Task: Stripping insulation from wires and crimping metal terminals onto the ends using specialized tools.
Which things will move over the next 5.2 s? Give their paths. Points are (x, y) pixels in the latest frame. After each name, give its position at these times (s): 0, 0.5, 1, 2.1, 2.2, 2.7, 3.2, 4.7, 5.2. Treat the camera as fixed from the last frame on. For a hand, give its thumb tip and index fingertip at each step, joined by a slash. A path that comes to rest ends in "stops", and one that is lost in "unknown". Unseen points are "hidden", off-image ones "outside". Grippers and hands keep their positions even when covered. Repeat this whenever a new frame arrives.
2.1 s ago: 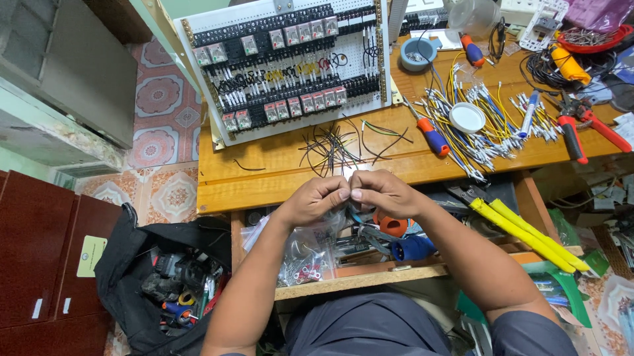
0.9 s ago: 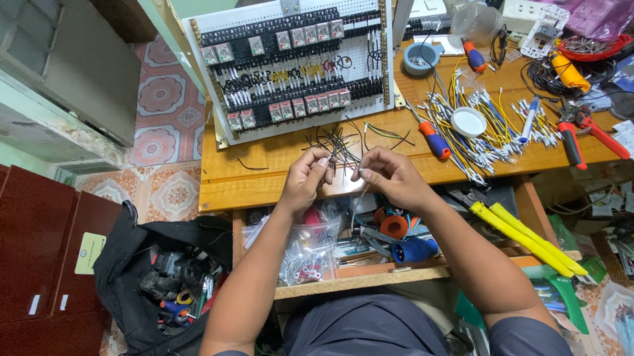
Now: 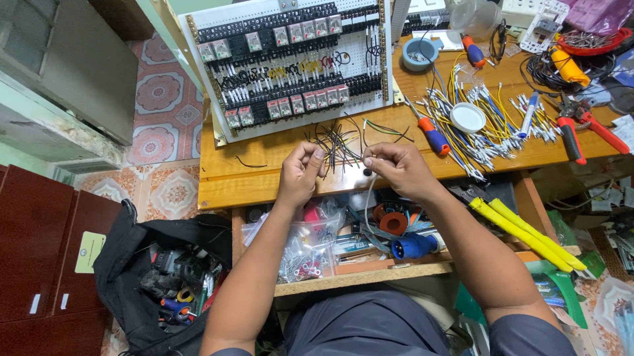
long white marker tubing: (368, 203) (373, 201) (387, 188) (396, 211) stops
short black wire: (324, 161) (325, 161) (331, 160) (349, 167) (347, 168) (349, 164) (346, 169) (347, 158) (345, 150)
left hand: (321, 150)/(326, 152) (317, 152)/(327, 152) (324, 157)/(332, 150) (345, 170)/(350, 166) (345, 172)/(349, 167) (344, 172)/(347, 164) (344, 173)/(348, 162) (331, 156)/(332, 158) (323, 152)/(325, 151)
right hand: (365, 162)/(360, 158) (378, 158)/(376, 154) (390, 134)/(391, 131) (356, 165)/(350, 162) (354, 165)/(349, 164) (363, 160)/(359, 158) (356, 170)/(352, 165) (370, 150)/(368, 148) (372, 147)/(370, 145)

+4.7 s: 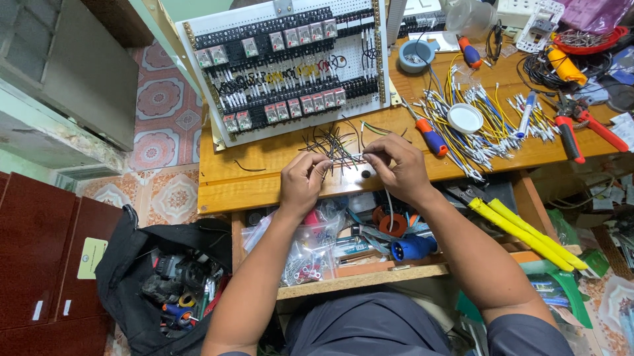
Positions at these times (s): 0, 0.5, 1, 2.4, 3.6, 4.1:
left hand: (329, 159)/(330, 161) (321, 155)/(323, 154) (322, 157)/(326, 157) (338, 169)/(340, 166) (323, 157)/(325, 156) (338, 172)/(338, 159)
right hand: (367, 153)/(366, 151) (370, 149)/(368, 147) (369, 150)/(369, 150) (342, 167)/(345, 167) (378, 144)/(379, 145) (359, 163)/(364, 163)

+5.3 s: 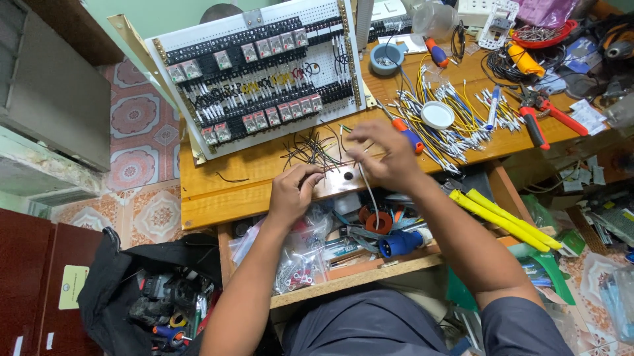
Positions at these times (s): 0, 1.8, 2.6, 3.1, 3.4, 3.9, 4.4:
red-handled wire stripper: (542, 110) (610, 72) (376, 158) (327, 179) (329, 179) (334, 177) (328, 184)
short black wire: (333, 166) (308, 160) (299, 166) (297, 174) (300, 175) (301, 170) (301, 169)
left hand: (321, 172)/(322, 170) (304, 162)/(307, 160) (294, 161)/(300, 159) (303, 169)/(305, 168) (308, 169)/(309, 170) stops
right hand: (350, 149)/(350, 138) (590, 99)/(612, 70) (384, 175)/(361, 121) (330, 195)/(315, 161) (331, 196)/(316, 161) (337, 191)/(318, 159) (335, 199)/(314, 157)

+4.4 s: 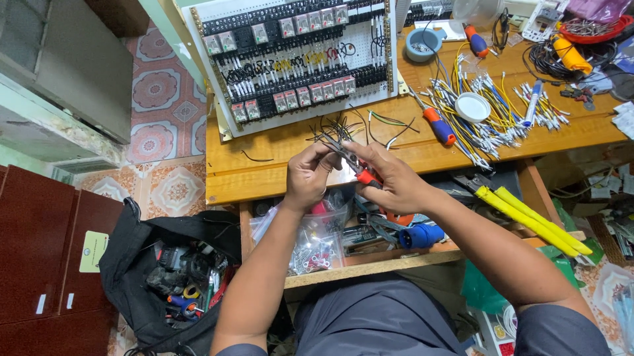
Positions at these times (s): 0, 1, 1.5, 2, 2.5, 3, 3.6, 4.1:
red-handled wire stripper: (362, 170) (248, 180) (220, 164) (522, 72) (597, 108) (570, 105) stops
short black wire: (330, 153) hidden hidden (330, 146) (330, 145) (334, 144) (322, 142) (320, 140)
left hand: (337, 153)/(341, 156) (316, 157)/(318, 160) (319, 154)/(319, 159) (325, 145)/(327, 142) (328, 148)/(328, 146) (330, 149)/(332, 142) (321, 147)/(324, 137) (318, 144)/(321, 135)
right hand: (361, 187)/(344, 142) (265, 191)/(234, 167) (244, 181)/(224, 153) (512, 89)/(527, 31) (564, 120)/(595, 97) (528, 78)/(538, 65) (418, 45)/(421, 42) (420, 46)/(427, 43)

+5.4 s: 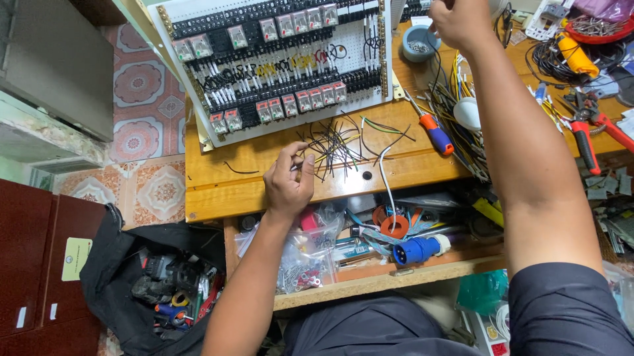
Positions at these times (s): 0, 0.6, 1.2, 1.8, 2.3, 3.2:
short black wire: (306, 154) (324, 159) (332, 167) (335, 168) (337, 169) (340, 176)
small metal terminal: hidden (347, 152) (340, 163) (342, 166) (345, 166) (346, 171)
left hand: (311, 157)/(306, 147) (324, 160)/(326, 156) (335, 168)/(340, 162) (336, 169)/(341, 165) (339, 170)/(344, 166) (341, 175)/(349, 163)
right hand: (438, 5)/(435, 21) (352, 151)/(349, 144) (343, 164)/(340, 159) (344, 163)/(341, 159) (348, 165)/(345, 159) (347, 172)/(348, 150)

